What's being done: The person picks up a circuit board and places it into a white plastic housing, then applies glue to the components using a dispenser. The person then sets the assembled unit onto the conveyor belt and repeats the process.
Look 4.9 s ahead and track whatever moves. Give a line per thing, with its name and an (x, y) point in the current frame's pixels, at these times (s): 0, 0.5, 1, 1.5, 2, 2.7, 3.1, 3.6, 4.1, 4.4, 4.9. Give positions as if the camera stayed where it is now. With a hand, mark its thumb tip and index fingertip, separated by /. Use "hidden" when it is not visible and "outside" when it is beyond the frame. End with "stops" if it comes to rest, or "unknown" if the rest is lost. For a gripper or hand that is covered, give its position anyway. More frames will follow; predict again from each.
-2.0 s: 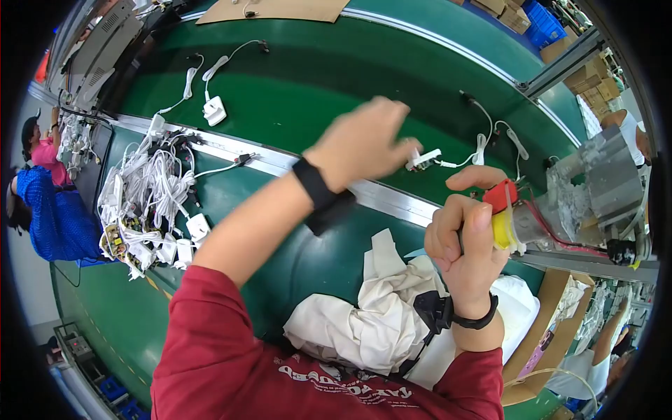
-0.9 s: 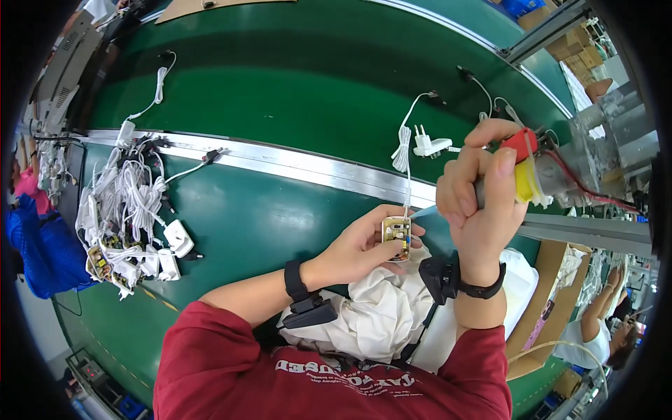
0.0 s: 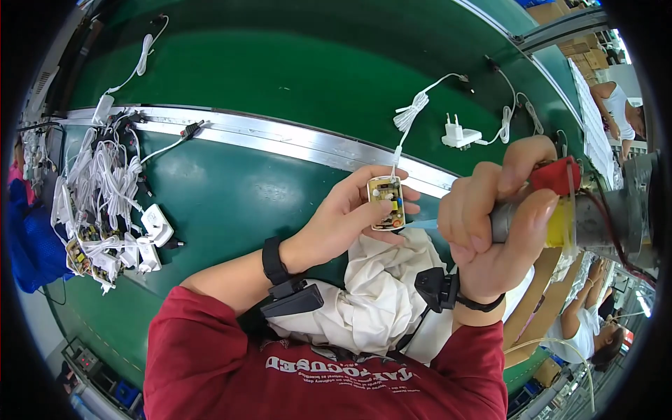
glue dispenser with blue nozzle: (567, 220) (568, 217) (561, 229) (574, 217) (562, 201) (521, 208) (555, 201) (549, 196) (537, 191) (524, 216) (517, 212)
white power adapter with exposed circuit board: (386, 203) (388, 202) (398, 208) (422, 143) (419, 121) stops
white power adapter with exposed circuit board: (103, 108) (103, 108) (103, 108) (103, 108) (103, 108) (128, 69) (334, 172) (375, 218) (372, 218) (362, 202) (365, 201)
left hand: (391, 204)/(405, 172) (393, 201)/(409, 173) (391, 198)/(415, 182) (426, 152)/(435, 125) (183, 35)/(185, 27) (140, 62)/(141, 56) (333, 142)/(357, 139) (383, 233)/(398, 193) (380, 230)/(394, 194) (369, 203)/(383, 176) (369, 198)/(386, 172)
right hand: (562, 196)/(509, 175) (567, 197)/(511, 172) (552, 218)/(495, 179) (569, 194)/(503, 139) (539, 167)/(486, 136) (478, 179)/(443, 151) (525, 153)/(480, 136) (518, 154)/(472, 141) (517, 157)/(473, 149) (531, 193)/(468, 170) (522, 194)/(464, 161)

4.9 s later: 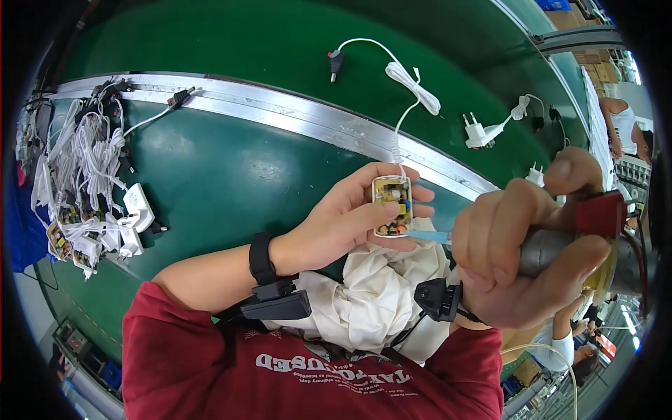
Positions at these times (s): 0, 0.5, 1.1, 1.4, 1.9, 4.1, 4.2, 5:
glue dispenser with blue nozzle: (596, 260) (593, 264) (603, 271) (590, 232) (575, 221) (519, 153) (517, 151) (508, 160)
white power adapter with exposed circuit board: (393, 206) (404, 210) (486, 53) (466, 58) (404, 79) stops
white power adapter with exposed circuit board: hidden hidden hidden hidden hidden (358, 178) (356, 178) (336, 162)
left hand: (398, 203)/(415, 174) (399, 198)/(425, 175) (481, 91)/(483, 71) (470, 85)/(472, 65) (55, 155)/(46, 141) (367, 193)/(383, 160) (367, 193)/(383, 160) (348, 168)/(363, 139)
right hand: (608, 247)/(547, 193) (612, 264)/(549, 190) (619, 255)/(552, 160) (600, 203)/(530, 137) (570, 184)/(511, 141) (500, 112)/(460, 110) (498, 115)/(458, 113) (509, 142)/(451, 125)

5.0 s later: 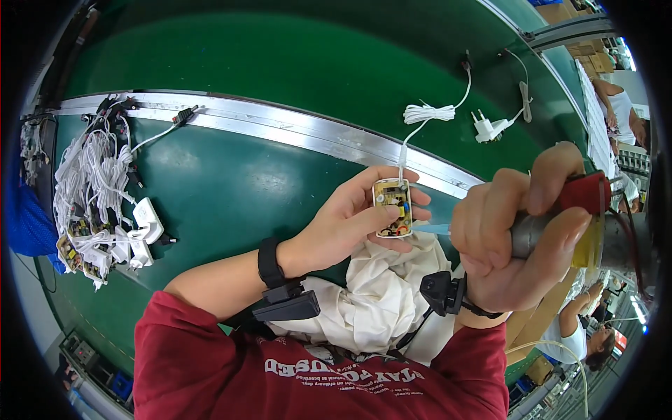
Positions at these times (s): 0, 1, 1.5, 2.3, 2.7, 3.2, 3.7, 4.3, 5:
glue dispenser with blue nozzle: (588, 239) (591, 251) (591, 205) (568, 190) (573, 190) (574, 195) (571, 201) (589, 188) (570, 179)
white power adapter with exposed circuit board: (393, 208) hidden hidden (468, 116) stops
white power adapter with exposed circuit board: hidden hidden hidden (60, 253) (24, 233) hidden hidden (396, 209) (389, 208)
right hand: (594, 222)/(534, 188) (590, 240)/(527, 163) (593, 172)/(517, 109) (547, 143)/(497, 114) (547, 147)/(502, 124) (549, 153)/(506, 133) (547, 158)/(501, 137) (569, 134)/(525, 123) (567, 130)/(513, 131)

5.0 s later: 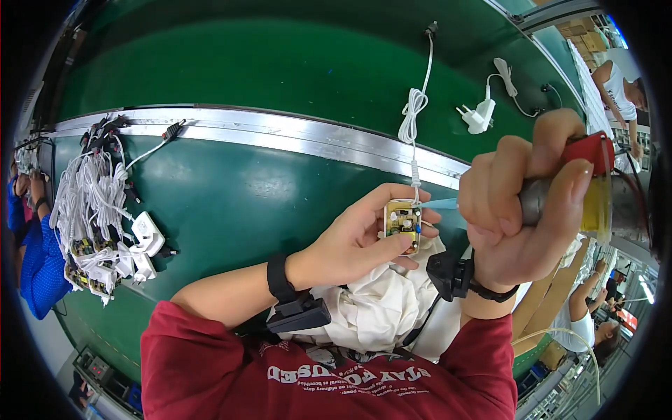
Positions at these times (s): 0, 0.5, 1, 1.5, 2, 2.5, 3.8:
glue dispenser with blue nozzle: (593, 204) (592, 238) (584, 262) (585, 259) (591, 243) (573, 220) (539, 195)
white power adapter with exposed circuit board: (402, 226) (390, 209) (397, 214) (403, 215) (410, 163) (415, 106) (415, 106)
left hand: (410, 240)/(426, 198) (398, 209)/(410, 174) (398, 211)/(418, 173) (403, 212)/(424, 174) (419, 116)/(427, 75) (69, 240)/(52, 229) unknown
right hand: (594, 153)/(538, 149) (606, 215)/(539, 186) (616, 249)/(537, 203) (623, 252)/(533, 145) (585, 223)/(529, 135) (552, 183)/(496, 129) (491, 161)/(451, 135)

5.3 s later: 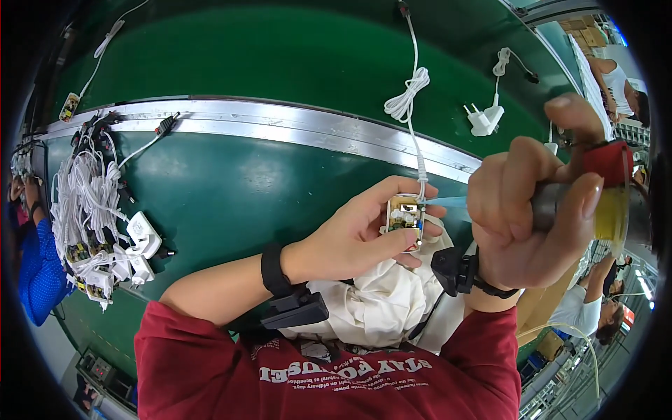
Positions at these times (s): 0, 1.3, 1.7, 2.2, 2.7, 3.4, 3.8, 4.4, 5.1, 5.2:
glue dispenser with blue nozzle: (607, 212) (600, 246) (607, 228) (597, 213) (580, 194) (581, 167) (561, 144) (531, 128) (507, 127) (510, 124)
white power adapter with exposed circuit board: (405, 222) hidden (399, 196) (401, 127) (399, 66) stops
white power adapter with exposed circuit board: (69, 106) (69, 106) (69, 106) (69, 106) (101, 97) (286, 94) (351, 195) (341, 187) (318, 159) (318, 155)
right hand: (607, 170)/(557, 145) (604, 248)/(547, 188) (627, 197)/(523, 87) (577, 194)/(503, 119) (558, 168)/(480, 114) (544, 117)/(479, 80) (524, 95)/(472, 92) (520, 85)/(462, 91) (488, 115)/(440, 103) (492, 111)/(442, 96)

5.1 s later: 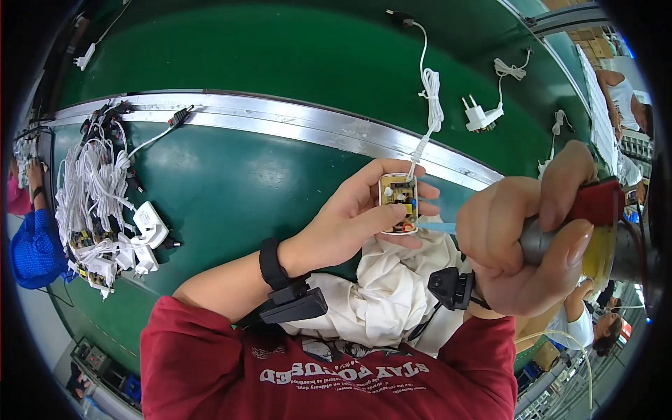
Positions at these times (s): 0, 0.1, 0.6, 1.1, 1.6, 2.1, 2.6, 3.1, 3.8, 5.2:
glue dispenser with blue nozzle: (596, 248) (600, 247) (587, 253) (602, 226) (604, 227) (587, 211) (577, 175) (588, 178) (586, 176) hidden
white power adapter with exposed circuit board: (398, 204) (401, 201) (405, 201) (406, 190) (425, 161) (464, 93) stops
white power adapter with exposed circuit board: hidden hidden hidden hidden hidden hidden (74, 257) (78, 244) (30, 230) (412, 190)
left hand: (402, 208)/(419, 168) (405, 204)/(421, 167) (410, 200)/(430, 168) (407, 190)/(426, 163) (510, 85)/(517, 42) (208, 86)/(202, 36) (69, 262)/(60, 253) (82, 248)/(72, 236) unknown
right hand: (592, 240)/(546, 193) (596, 240)/(550, 188) (580, 256)/(531, 191) (590, 213)/(530, 140) (584, 210)/(511, 144) (567, 183)/(508, 135) (554, 131)/(504, 107) (565, 136)/(520, 114) (564, 137)/(518, 115) unknown

